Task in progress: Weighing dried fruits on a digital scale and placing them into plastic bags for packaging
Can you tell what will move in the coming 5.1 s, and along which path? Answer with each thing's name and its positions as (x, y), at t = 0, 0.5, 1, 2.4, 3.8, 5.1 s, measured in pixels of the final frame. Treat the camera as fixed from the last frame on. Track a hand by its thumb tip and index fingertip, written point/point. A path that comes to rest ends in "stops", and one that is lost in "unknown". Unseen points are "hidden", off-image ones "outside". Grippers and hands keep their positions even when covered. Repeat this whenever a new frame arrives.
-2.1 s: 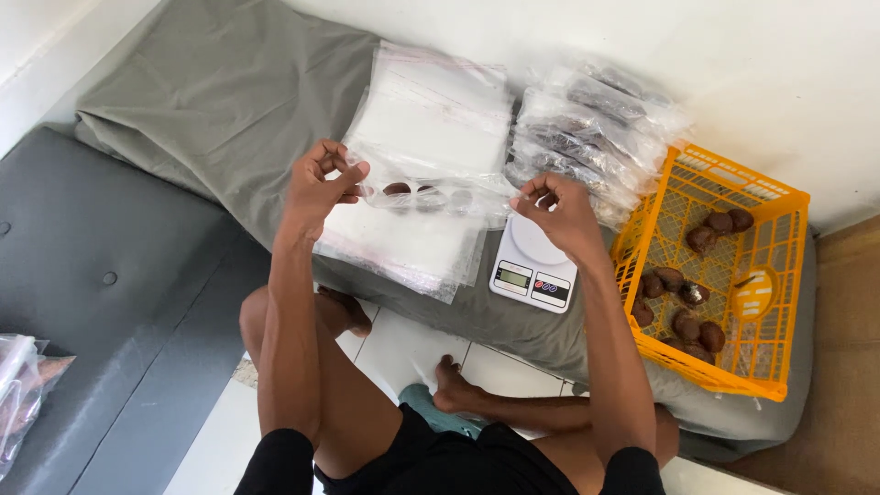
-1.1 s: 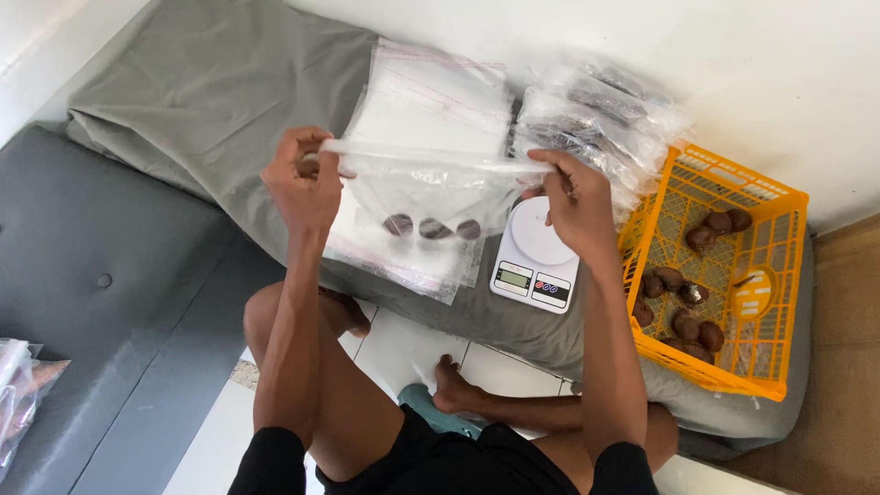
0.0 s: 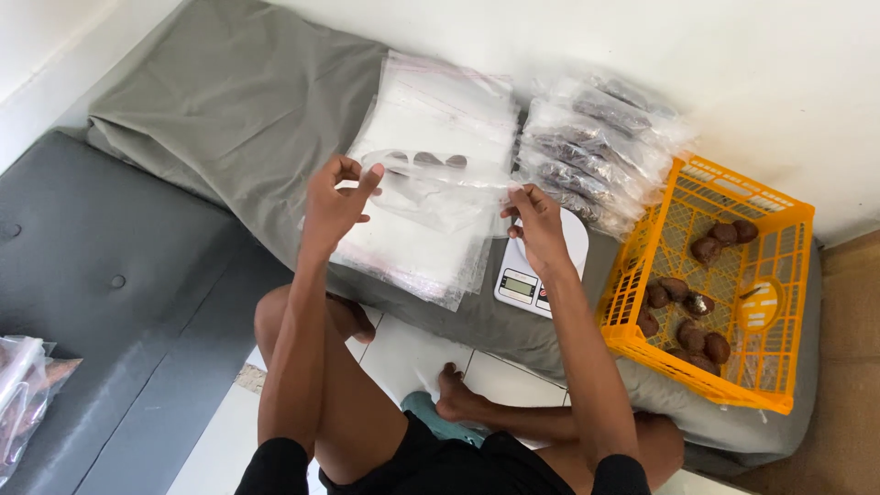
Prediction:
clear plastic bag with three brown dried fruits: (435, 184) (436, 185) (445, 194) (429, 148) (430, 193) (437, 243)
left hand: (382, 165)/(365, 178) (375, 166)/(373, 169) (395, 200)/(382, 189) (336, 112)/(335, 113) (350, 235)/(348, 223) (329, 145)/(346, 135)
right hand: (514, 192)/(508, 198) (533, 180)/(524, 187) (512, 198)/(529, 201) (531, 159)/(534, 155) (534, 228)/(536, 220) (576, 164)/(567, 152)

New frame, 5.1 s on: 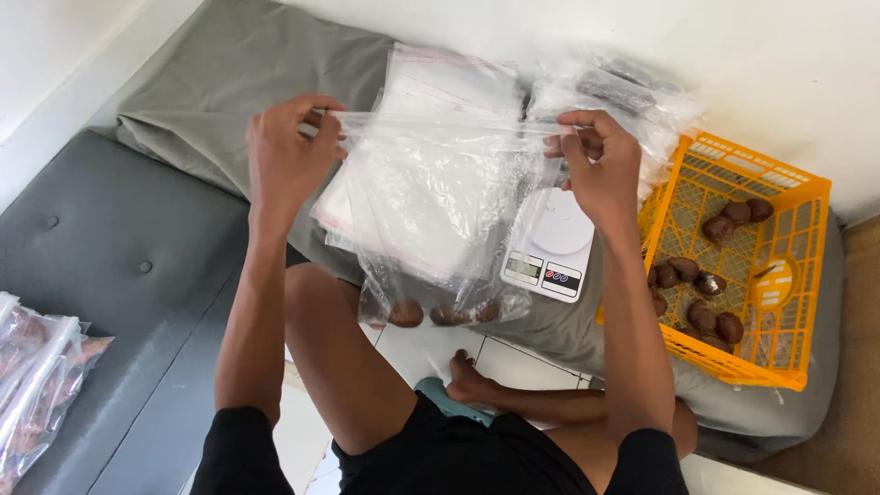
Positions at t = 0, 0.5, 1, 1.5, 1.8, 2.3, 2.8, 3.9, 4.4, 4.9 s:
clear plastic bag with three brown dried fruits: (440, 220) (434, 141) (437, 206) (434, 225) (436, 228) (436, 228) (438, 229) (432, 235) (431, 236) (433, 242)
left hand: (331, 120)/(347, 111) (328, 133)/(339, 115) (371, 266)/(371, 261) (393, 306)/(384, 283) (399, 188)/(399, 173) (400, 167)/(401, 141) (397, 176)/(399, 157) (390, 186)/(397, 163) stops
right hand: (569, 133)/(560, 121) (550, 140)/(531, 126) (514, 260)/(513, 260) (495, 293)/(500, 286) (482, 220)/(483, 212) (464, 171)/(458, 144) (468, 173)/(465, 154) (470, 182)/(461, 167) (467, 185)/(465, 177) (476, 189)/(467, 169)

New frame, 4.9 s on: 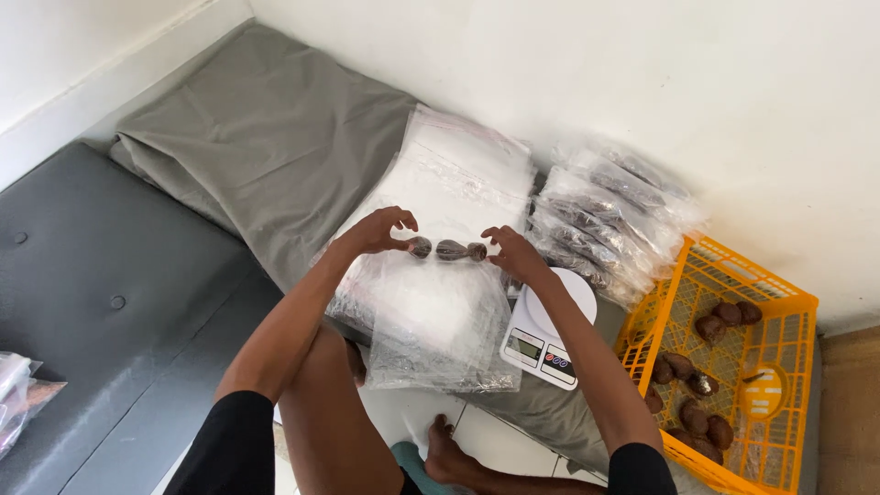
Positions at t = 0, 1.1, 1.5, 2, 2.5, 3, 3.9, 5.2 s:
left hand: (411, 249)/(415, 231) (404, 266)/(411, 245) (402, 269)/(410, 246) (396, 270)/(411, 248) (393, 269)/(407, 256) (405, 270)/(402, 264) (398, 281)/(410, 261) (405, 278)/(403, 269)
right hand: (489, 261)/(483, 239) (492, 266)/(491, 255) (498, 270)/(488, 255) (485, 277)/(488, 266) (487, 283)/(485, 267) (487, 285)/(488, 268) (495, 295)/(488, 283) (480, 304)/(485, 289)

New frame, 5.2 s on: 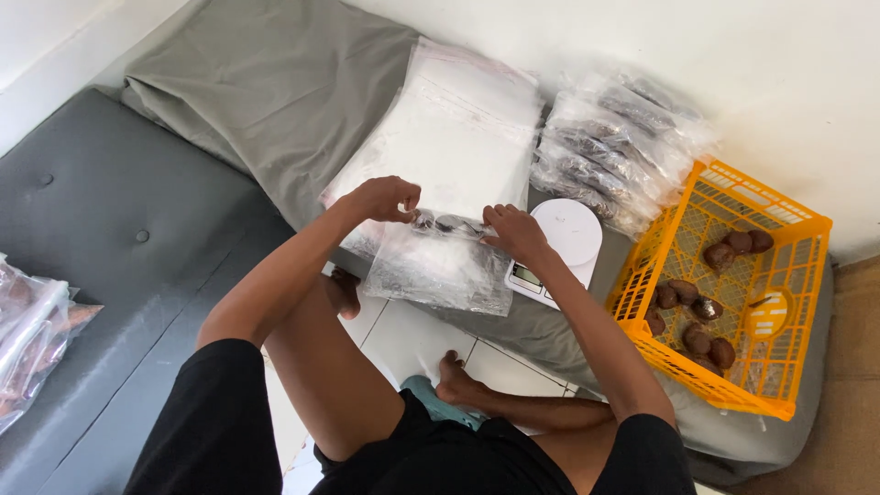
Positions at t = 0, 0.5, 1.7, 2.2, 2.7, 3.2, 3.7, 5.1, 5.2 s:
clear plastic bag with three brown dried fruits: (440, 257) (442, 259) (439, 251) (437, 251) (438, 252) (441, 239) (441, 242) (440, 251) (440, 250)
left hand: (411, 217)/(409, 208) (410, 234)/(417, 214) (399, 231)/(408, 216) (412, 230)/(404, 223) (409, 241)/(414, 222) (410, 231)/(415, 211) (404, 238)/(418, 214) (403, 255)/(413, 230) (402, 256)/(413, 231)
right hand: (485, 240)/(490, 225) (485, 247)/(487, 232) (481, 249)/(484, 237) (481, 250)/(478, 234) (481, 256)/(479, 236) (486, 240)/(483, 224) (476, 251)/(480, 237) (477, 262)/(475, 237) (477, 263)/(478, 243)

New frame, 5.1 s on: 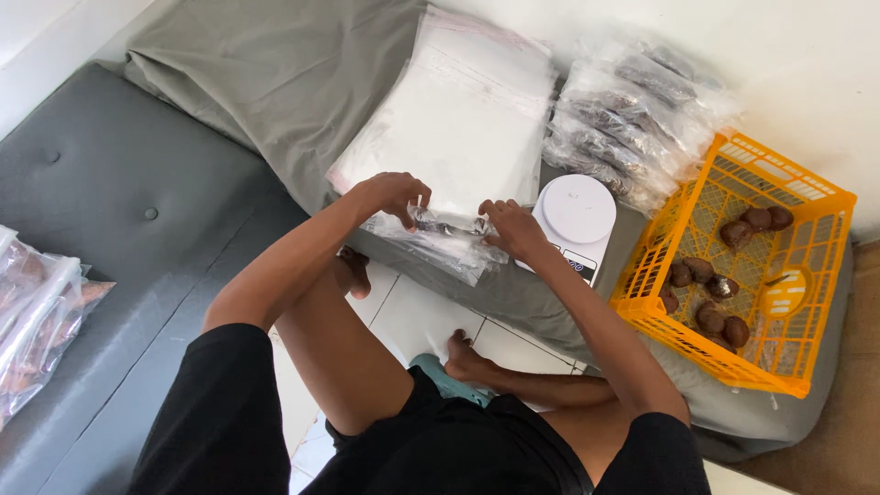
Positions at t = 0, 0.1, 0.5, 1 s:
right hand: (486, 241)/(484, 216) (486, 242)/(487, 222) (487, 246)/(491, 228) (510, 254)/(508, 237)

